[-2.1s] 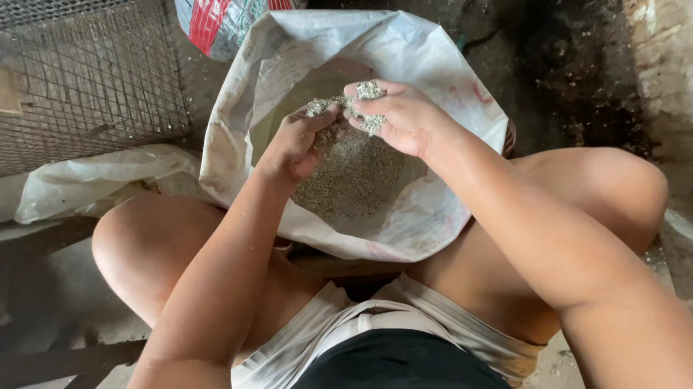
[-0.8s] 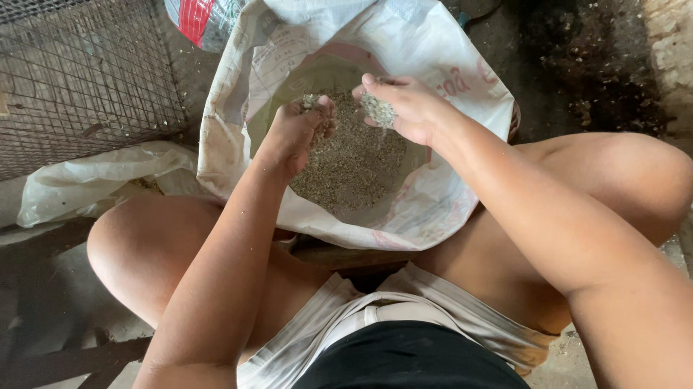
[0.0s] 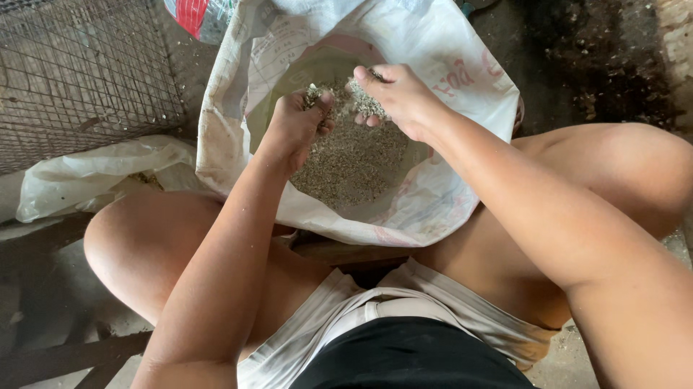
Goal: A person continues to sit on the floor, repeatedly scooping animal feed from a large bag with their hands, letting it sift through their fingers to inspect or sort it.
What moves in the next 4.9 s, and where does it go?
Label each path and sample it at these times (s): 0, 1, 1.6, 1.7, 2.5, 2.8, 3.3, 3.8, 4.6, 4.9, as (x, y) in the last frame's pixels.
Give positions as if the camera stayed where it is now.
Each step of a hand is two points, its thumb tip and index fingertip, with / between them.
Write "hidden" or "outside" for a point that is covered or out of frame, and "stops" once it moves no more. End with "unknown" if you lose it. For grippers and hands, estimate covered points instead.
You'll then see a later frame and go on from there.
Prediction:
handful of grainy animal feed: (344, 100) (335, 94) (328, 100) (330, 97) (338, 100) (339, 100) (339, 100) (331, 98) hidden hidden
left hand: (332, 94)/(332, 101) (332, 109)/(333, 109) (328, 111)/(334, 109) (318, 123)/(331, 108) (328, 103)/(324, 93) (322, 111)/(328, 109) (316, 100)/(312, 111) (299, 111)/(316, 103) (297, 113)/(315, 93) (291, 113)/(309, 83)
right hand: (351, 72)/(367, 73) (350, 97)/(340, 88) (344, 76)/(336, 88) (358, 99)/(338, 84) (355, 91)/(346, 87) (348, 76)/(343, 92) (347, 74)/(346, 85) (348, 86)/(337, 85) (345, 81)/(344, 85) (371, 87)/(345, 78)

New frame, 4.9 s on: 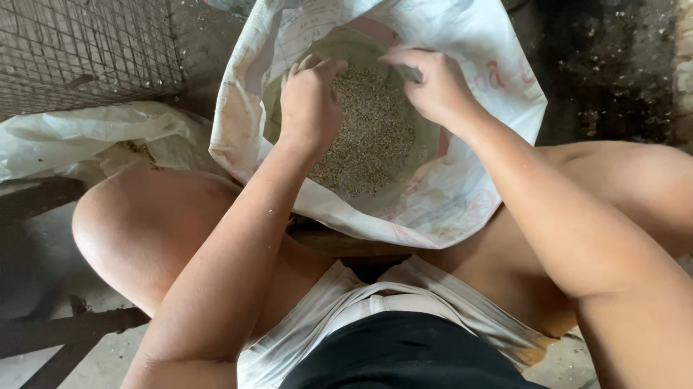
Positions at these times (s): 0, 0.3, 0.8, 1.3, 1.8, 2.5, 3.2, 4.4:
large white woven feed sack: (377, 113) (377, 113) (382, 122) (389, 119) (387, 124) (389, 126) (391, 124) (383, 122)
left hand: (318, 93)/(341, 63) (325, 89)/(328, 58) (317, 211)/(321, 223) (329, 227)/(332, 227) (323, 239)/(329, 237) (323, 231)/(327, 231) (322, 229)/(326, 223) (318, 217)/(319, 221)
right hand: (408, 76)/(381, 62) (415, 104)/(393, 96) (373, 164)/(371, 166) (309, 187)/(303, 186) (305, 161)/(301, 154) (309, 192)/(305, 178) (339, 192)/(331, 187) (339, 114)/(344, 92)

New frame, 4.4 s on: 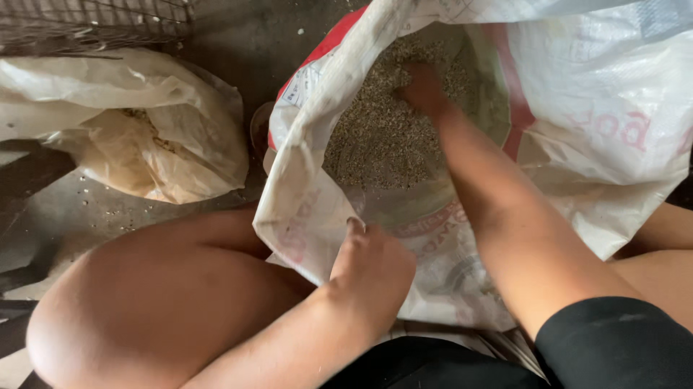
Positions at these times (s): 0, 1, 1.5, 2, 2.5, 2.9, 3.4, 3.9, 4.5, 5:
large white woven feed sack: (466, 143) (463, 120) stops
handful of grainy animal feed: (412, 84) (525, 171) (498, 136) (519, 142) (534, 151) (517, 138) (525, 144) (514, 137) (504, 127) (512, 148)
left hand: (384, 277)/(382, 278) (510, 126)/(517, 135) (518, 126)/(507, 121) (458, 138)/(476, 101) (494, 139)/(493, 130) (456, 147)/(491, 114) (487, 130)/(484, 129) (456, 145)/(473, 122) (429, 117)/(447, 108) (452, 129)/(456, 140)
right hand: (391, 93)/(400, 62) (538, 178)/(527, 156) (508, 135)/(516, 101) (584, 171)/(563, 142) (588, 143)/(586, 139) (559, 146)/(551, 133) (581, 149)/(552, 142) (554, 146)/(546, 133) (563, 145)/(547, 131) (562, 132)/(592, 177)

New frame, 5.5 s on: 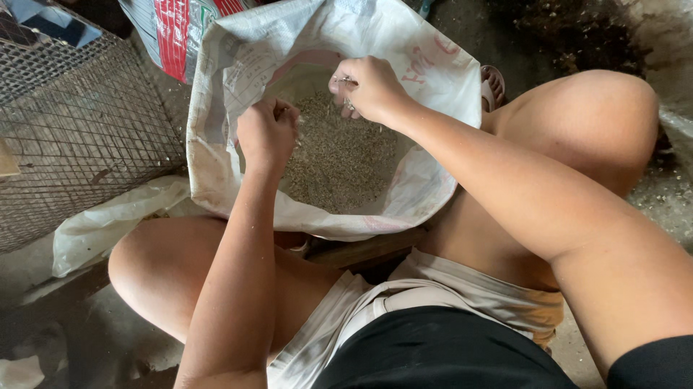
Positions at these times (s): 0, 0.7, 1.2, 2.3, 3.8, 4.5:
left hand: (286, 113)/(295, 119) (292, 111)/(297, 117) (283, 119)/(295, 119) (276, 113)/(285, 99) (273, 133)/(258, 111) (295, 141)/(295, 136)
right hand: (339, 86)/(333, 94) (326, 84)/(334, 93) (345, 84)/(326, 88) (325, 96)/(322, 86) (374, 138)/(372, 130) (358, 132)/(359, 129)

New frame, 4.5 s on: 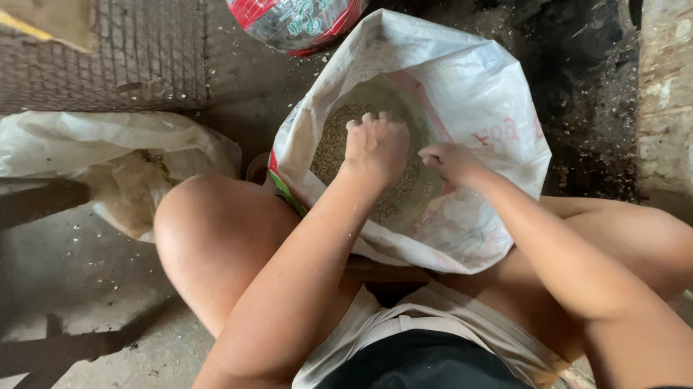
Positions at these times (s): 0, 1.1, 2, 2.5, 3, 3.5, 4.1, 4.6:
handful of grainy animal feed: hidden (391, 142) (404, 141) (431, 141) (436, 133) (454, 134) stops
left hand: (393, 146)/(391, 141) (384, 166)/(387, 149) (399, 139)/(395, 124) (416, 123)/(421, 130) (439, 115)/(429, 118) (443, 104)/(428, 135) (438, 101)/(438, 137) (428, 104)/(425, 126)
right hand: (421, 159)/(418, 155) (383, 135)/(396, 137) (404, 148)/(394, 122) (434, 132)/(423, 123) (443, 127)/(433, 116) (484, 81)/(470, 124) (469, 92)/(468, 134) (479, 91)/(462, 120)

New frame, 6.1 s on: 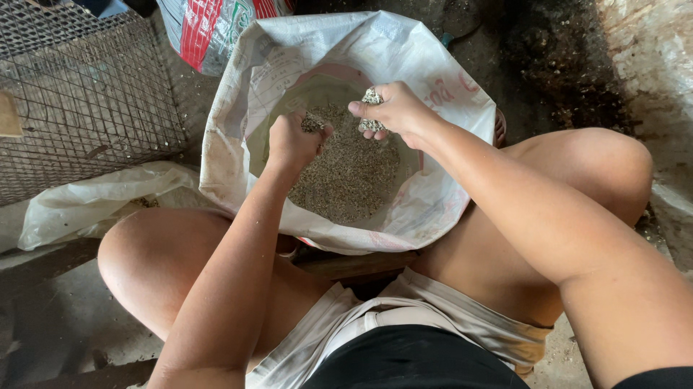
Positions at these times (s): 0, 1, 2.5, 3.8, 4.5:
left hand: (334, 125)/(304, 113) (312, 130)/(317, 122) (310, 162)/(310, 167) (317, 162)/(315, 150) (349, 179)/(325, 148)
right hand: (347, 104)/(358, 111) (358, 113)/(345, 110) (351, 127)/(345, 118) (363, 157)/(365, 149) (364, 152)/(369, 154)

